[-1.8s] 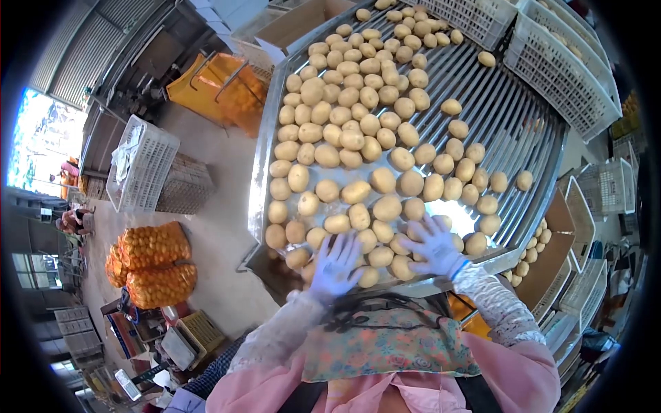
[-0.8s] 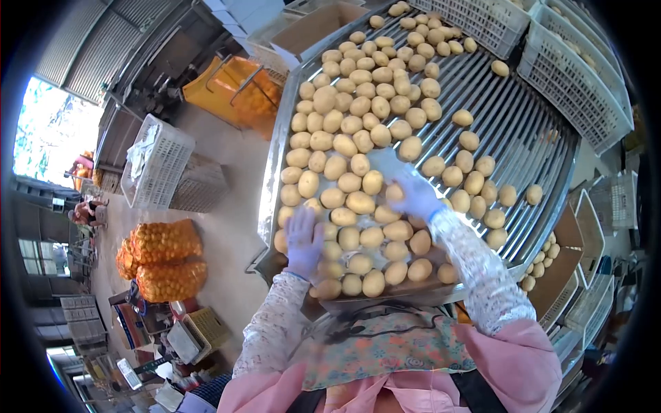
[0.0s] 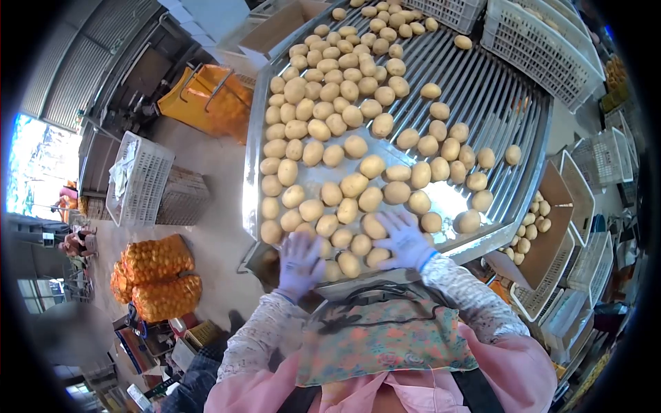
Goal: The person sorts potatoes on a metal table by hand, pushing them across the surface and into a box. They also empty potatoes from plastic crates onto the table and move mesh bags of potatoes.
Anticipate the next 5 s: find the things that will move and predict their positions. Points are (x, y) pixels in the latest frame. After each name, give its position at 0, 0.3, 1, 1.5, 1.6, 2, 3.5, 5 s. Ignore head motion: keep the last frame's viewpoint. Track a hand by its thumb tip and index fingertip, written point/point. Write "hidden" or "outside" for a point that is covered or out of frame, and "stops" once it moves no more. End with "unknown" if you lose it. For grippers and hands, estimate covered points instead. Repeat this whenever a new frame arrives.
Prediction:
left hand: (325, 260)/(320, 236) (353, 244)/(338, 220) (336, 200)/(318, 183) (322, 249)/(308, 227) (321, 235)/(300, 217) (337, 211)/(327, 182) (313, 241)/(296, 218) (366, 254)/(371, 227)
right hand: (379, 263)/(379, 245) (357, 220)/(363, 216) (487, 274)/(493, 256) (381, 254)/(384, 219) (372, 262)/(370, 228) (507, 150)/(518, 139) (377, 257)/(369, 239) (520, 219)/(527, 211)

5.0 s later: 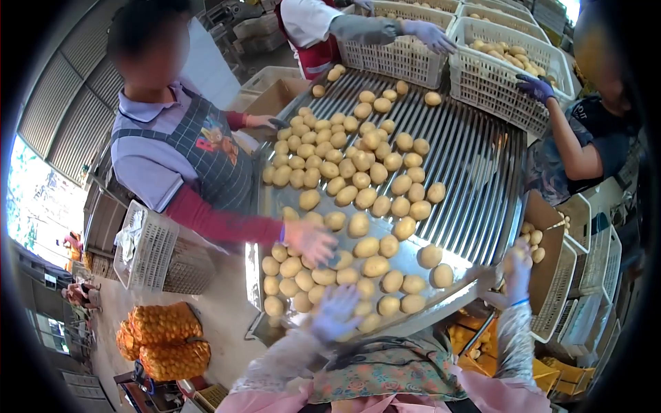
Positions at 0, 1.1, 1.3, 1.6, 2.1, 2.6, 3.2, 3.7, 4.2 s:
oval yellow potato: hidden hidden hidden hidden hidden hidden hidden (439, 307) (519, 288)
left hand: (361, 315)/(362, 292) (342, 332)/(331, 309) (324, 334)/(312, 314) (360, 326)/(351, 302) (354, 301)/(342, 280) (364, 294)/(352, 274) (388, 321)/(386, 293) (429, 327)/(427, 292) (374, 299)/(363, 276)
right hand: (506, 256)/(514, 246) (397, 288)/(392, 276) (377, 252)/(373, 227) (385, 268)/(383, 241) (379, 268)/(373, 245) (505, 271)/(517, 258) (418, 295)/(416, 273) (450, 295)/(436, 287) (503, 287)/(515, 278)

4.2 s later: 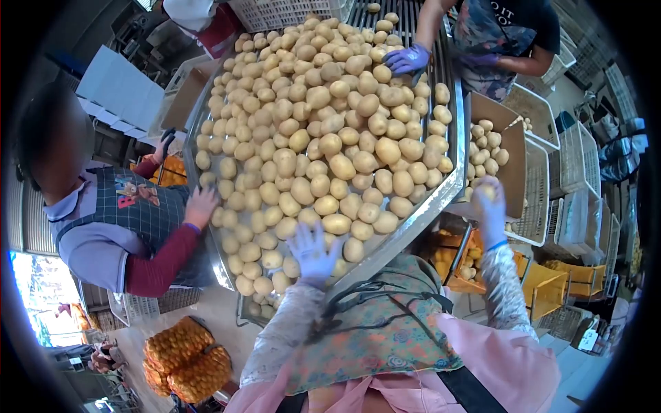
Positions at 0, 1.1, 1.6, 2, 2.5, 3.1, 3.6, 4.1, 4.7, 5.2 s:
brownish potato: hidden hidden hidden (430, 207) (451, 230) hidden hidden hidden hidden hidden
metal stand with gray-green bag: hidden hidden hidden hidden hidden hidden outside (344, 391) (323, 349) (300, 321)
left hand: (332, 245)/(311, 225) (349, 249)/(331, 228) (333, 264)/(313, 246) (342, 277)/(337, 254) (400, 226)/(409, 206) (360, 274)/(360, 254) (345, 354)/(334, 351) (331, 389)/(325, 392) (334, 358)/(327, 357) (259, 302)/(258, 301)
right hand: (467, 196)/(477, 183) (416, 203)/(416, 177) (413, 200)/(413, 186) (443, 197)/(424, 189) (455, 213)/(443, 217) (442, 224)/(438, 211) (301, 321)/(280, 320) (293, 318)/(285, 309) (301, 320)/(297, 306) (300, 318)/(295, 309)

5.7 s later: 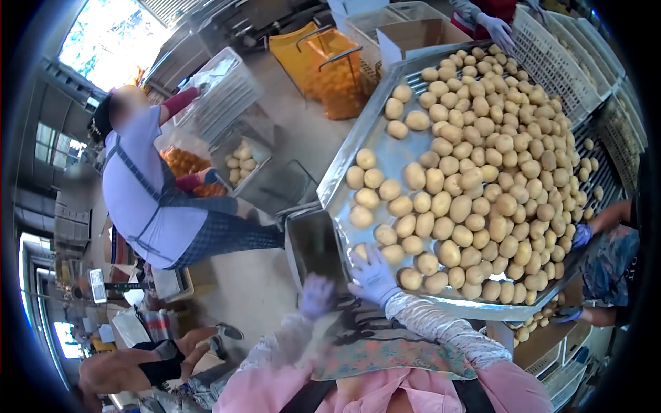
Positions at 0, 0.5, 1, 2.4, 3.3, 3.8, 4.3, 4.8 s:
metal stand with gray-green bag: (314, 250) (319, 253) (321, 251) (329, 238) stops
left hand: (334, 290)/(331, 279) (346, 296)/(344, 295) (351, 295)/(351, 291) (419, 268)/(434, 236) (426, 266)/(434, 236) (484, 207)/(491, 186) (482, 280)/(495, 250) (428, 258)/(430, 229)
right hand: (351, 286)/(355, 270) (365, 294)/(361, 273) (409, 307)/(408, 286) (475, 300)/(485, 288) (450, 286)/(459, 271) (463, 295)/(467, 286) (487, 283)/(490, 267) (421, 382)/(426, 380)

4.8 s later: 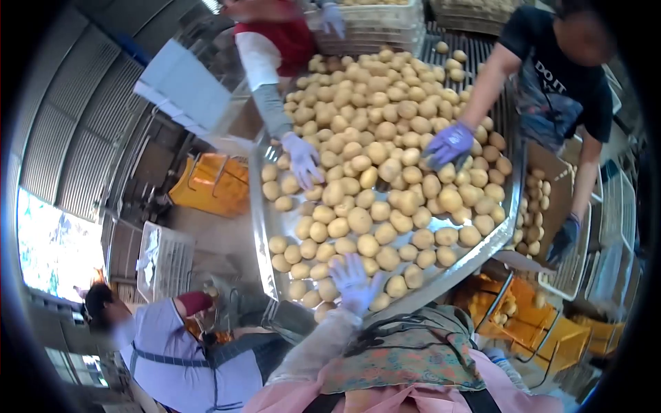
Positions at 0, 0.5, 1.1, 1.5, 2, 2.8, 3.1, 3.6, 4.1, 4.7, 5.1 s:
left hand: (377, 274)/(356, 255) (350, 314)/(336, 289) (364, 313)/(355, 292) (401, 293)/(392, 266) (358, 273)/(338, 256) (371, 308)/(355, 282) (361, 278)/(332, 263) (392, 246)/(382, 225) (343, 313)/(333, 292) (356, 318)/(349, 296) (373, 278)/(357, 258)
right hand: (474, 355)/(480, 349) (438, 282)/(434, 266) (400, 262)/(393, 249) (387, 256)/(382, 251) (506, 318)/(522, 301) (394, 303)/(380, 295) (403, 241)/(398, 216) (406, 303)/(396, 285) (411, 302)/(399, 290) (391, 296)/(372, 280) (370, 278)/(361, 267)

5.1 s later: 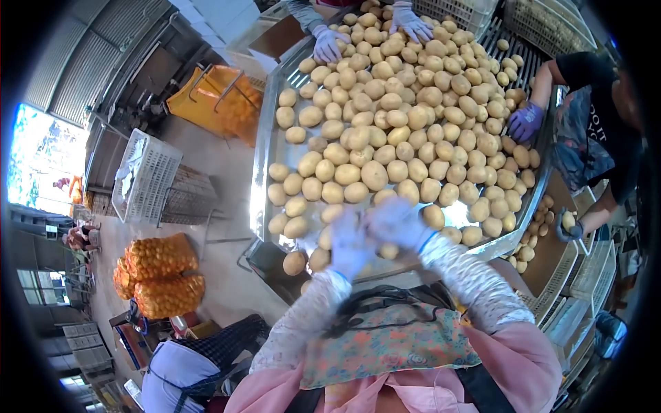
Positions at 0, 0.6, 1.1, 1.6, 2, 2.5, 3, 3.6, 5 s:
left hand: (373, 241)/(362, 214) (392, 236)/(388, 208) (377, 243)/(377, 225) (433, 206)/(426, 183) (405, 267)/(413, 241) (386, 246)/(376, 220) (377, 252)/(364, 226) (389, 186)/(388, 171) (398, 257)/(390, 230)
right hand: (375, 242)/(367, 227) (413, 255)/(406, 227) (378, 277)/(369, 257) (441, 256)/(433, 245) (516, 254)/(507, 250) (467, 216)/(476, 188) (397, 251)/(394, 239) (415, 226)/(413, 204) (456, 206)/(457, 185)

